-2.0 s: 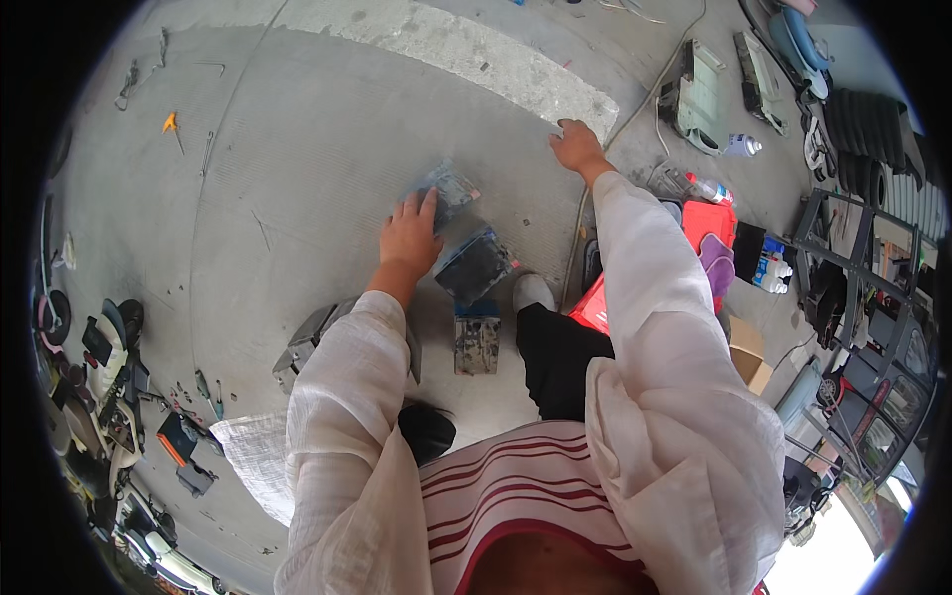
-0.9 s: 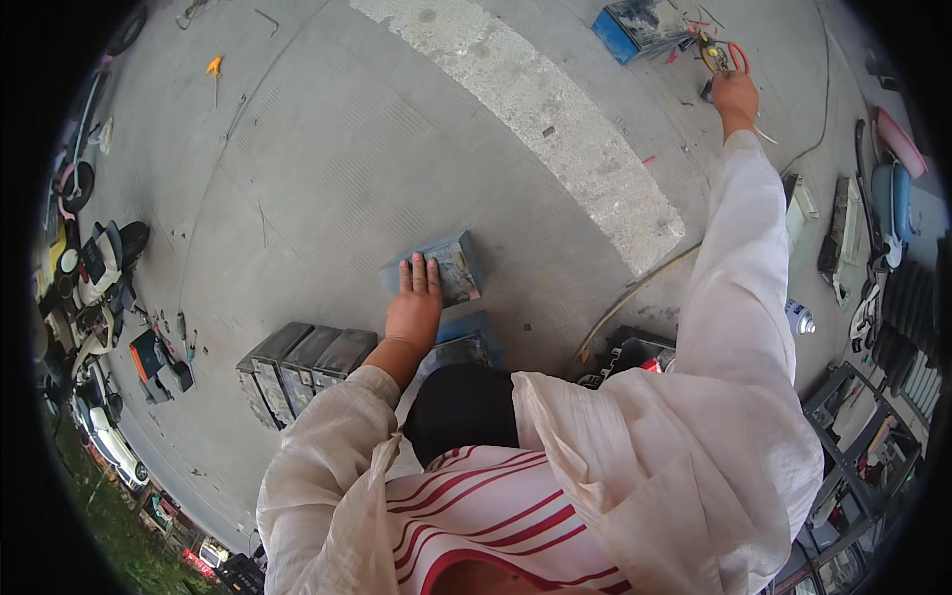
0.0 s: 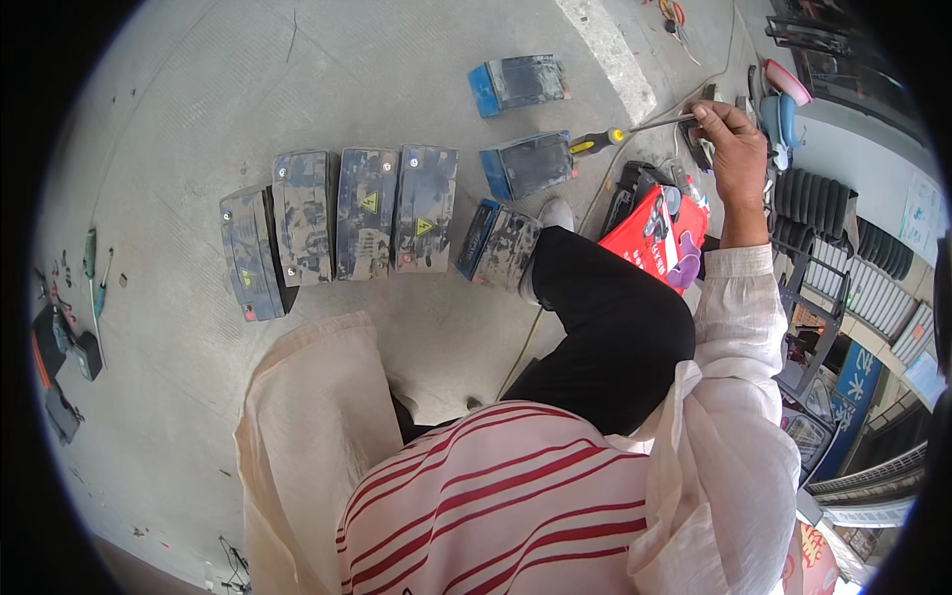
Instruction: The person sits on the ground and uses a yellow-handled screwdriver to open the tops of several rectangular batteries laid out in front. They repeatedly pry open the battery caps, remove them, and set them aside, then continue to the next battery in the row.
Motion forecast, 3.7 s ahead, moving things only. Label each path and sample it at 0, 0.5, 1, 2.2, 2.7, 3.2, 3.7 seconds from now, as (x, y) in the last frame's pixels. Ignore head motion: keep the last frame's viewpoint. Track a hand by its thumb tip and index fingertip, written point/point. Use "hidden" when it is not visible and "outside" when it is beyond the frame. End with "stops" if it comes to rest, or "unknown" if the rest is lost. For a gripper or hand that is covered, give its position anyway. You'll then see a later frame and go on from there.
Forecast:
yellow-handled screwdriver: (610, 138) (469, 331) (426, 334) (507, 292) (495, 282) (500, 276) (502, 274)
right hand: (694, 109)/(689, 107) (476, 319)/(476, 311) (425, 339)/(416, 333) (486, 302)/(524, 281) (482, 295)/(518, 278) (483, 291)/(524, 271) (481, 286)/(522, 267)

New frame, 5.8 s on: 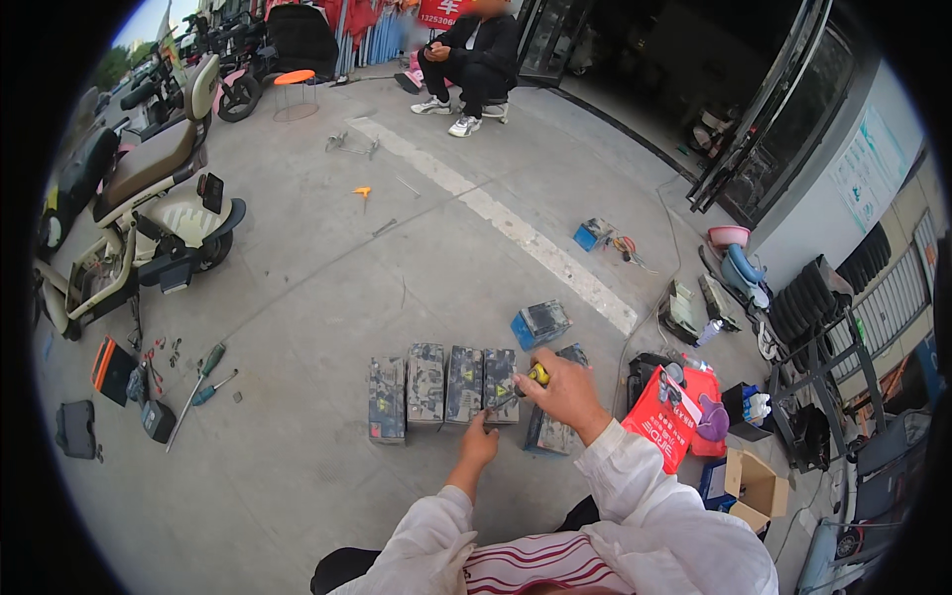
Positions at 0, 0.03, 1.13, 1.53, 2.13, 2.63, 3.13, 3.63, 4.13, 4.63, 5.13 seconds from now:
left hand: (496, 428)/(487, 406) (497, 428)/(487, 407) (492, 426)/(483, 405) (494, 428)/(486, 407) (386, 356)/(339, 348) (415, 334)/(401, 313) (497, 427)/(488, 412) (495, 414)/(486, 407) (493, 411)/(486, 406) (500, 406)/(494, 401) (498, 403)/(496, 404)
right hand: (525, 384)/(538, 366) (528, 386)/(540, 368) (523, 387)/(534, 362) (527, 382)/(537, 361) (528, 374)/(544, 358) (530, 372)/(539, 357) (524, 378)/(532, 353) (524, 383)/(528, 358) (524, 387)/(527, 360) (523, 381)/(530, 355) (522, 366)/(531, 345)

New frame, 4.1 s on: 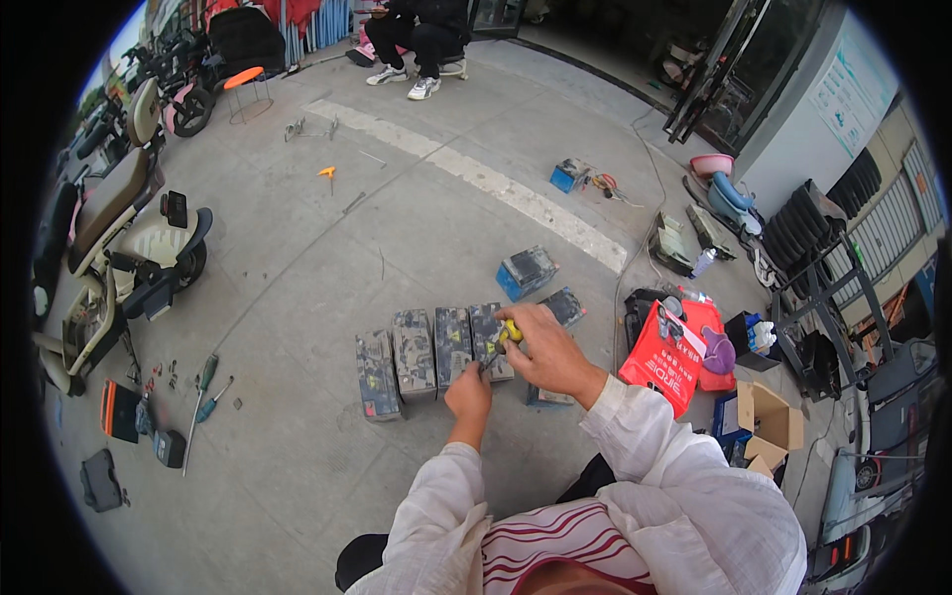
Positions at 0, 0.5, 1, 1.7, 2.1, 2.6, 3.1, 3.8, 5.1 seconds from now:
yellow-handled screwdriver: (506, 338) (508, 331) (508, 321) (511, 318) (511, 318) (522, 315) (522, 325) (525, 325) (525, 338)
left hand: (486, 372)/(478, 368) (492, 366)/(485, 362) (490, 364)/(489, 365) (491, 363)/(490, 365) (491, 363)/(490, 364) (494, 368)/(488, 359) (510, 386)/(474, 383) (509, 386)/(484, 393) (499, 372)/(492, 367)
right hand: (505, 344)/(504, 314) (505, 337)/(508, 308) (502, 322)/(508, 298) (508, 319)/(511, 297) (505, 318)/(512, 294) (517, 313)/(524, 291) (518, 328)/(523, 302) (515, 326)/(525, 305) (519, 340)/(525, 313)

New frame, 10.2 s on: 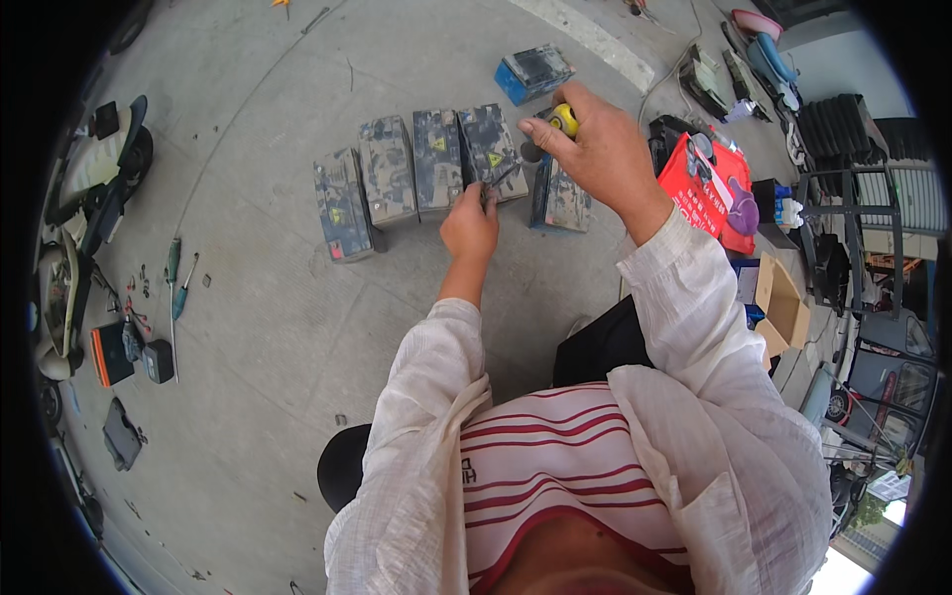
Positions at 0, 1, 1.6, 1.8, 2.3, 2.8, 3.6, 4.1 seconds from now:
yellow-handled screwdriver: (544, 138) (524, 145) (535, 149) (549, 138) (544, 144) (543, 149) (528, 154) (535, 144)
right hand: (536, 132)/(558, 109) (507, 143)/(534, 117) (529, 147)/(539, 116) (541, 128)/(554, 108) (543, 140)/(561, 110) (524, 153)/(553, 119) (525, 165)/(536, 132) (526, 142)/(546, 111)

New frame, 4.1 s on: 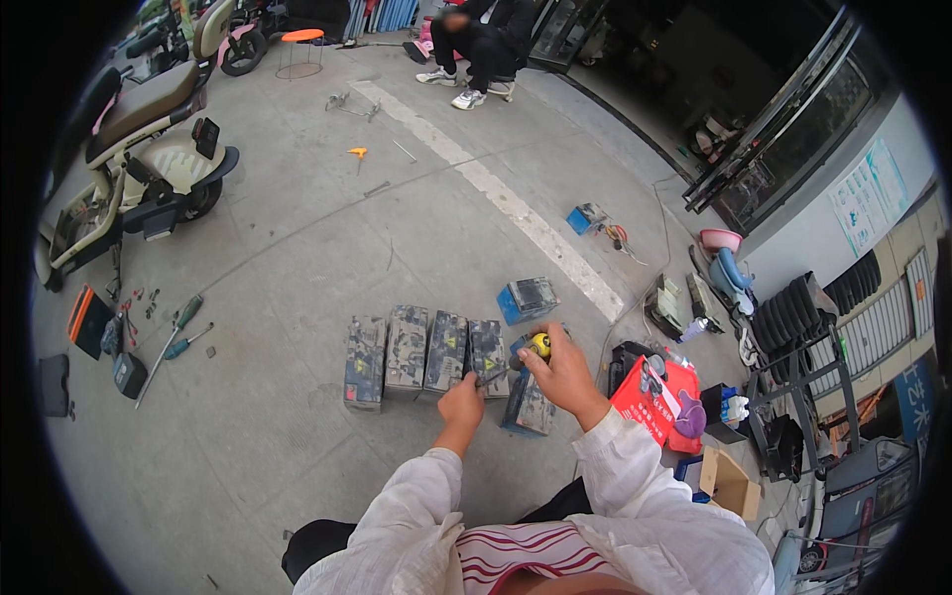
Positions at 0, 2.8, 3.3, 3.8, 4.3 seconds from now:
left hand: (482, 389)/(474, 382) (274, 273)/(288, 252) (458, 376)/(463, 367) (462, 381)/(466, 375) (466, 381)/(469, 371)
right hand: (521, 351)/(538, 332) (520, 339)/(537, 333) (502, 343)/(519, 331) (503, 351)/(520, 335) (493, 355)/(508, 338)

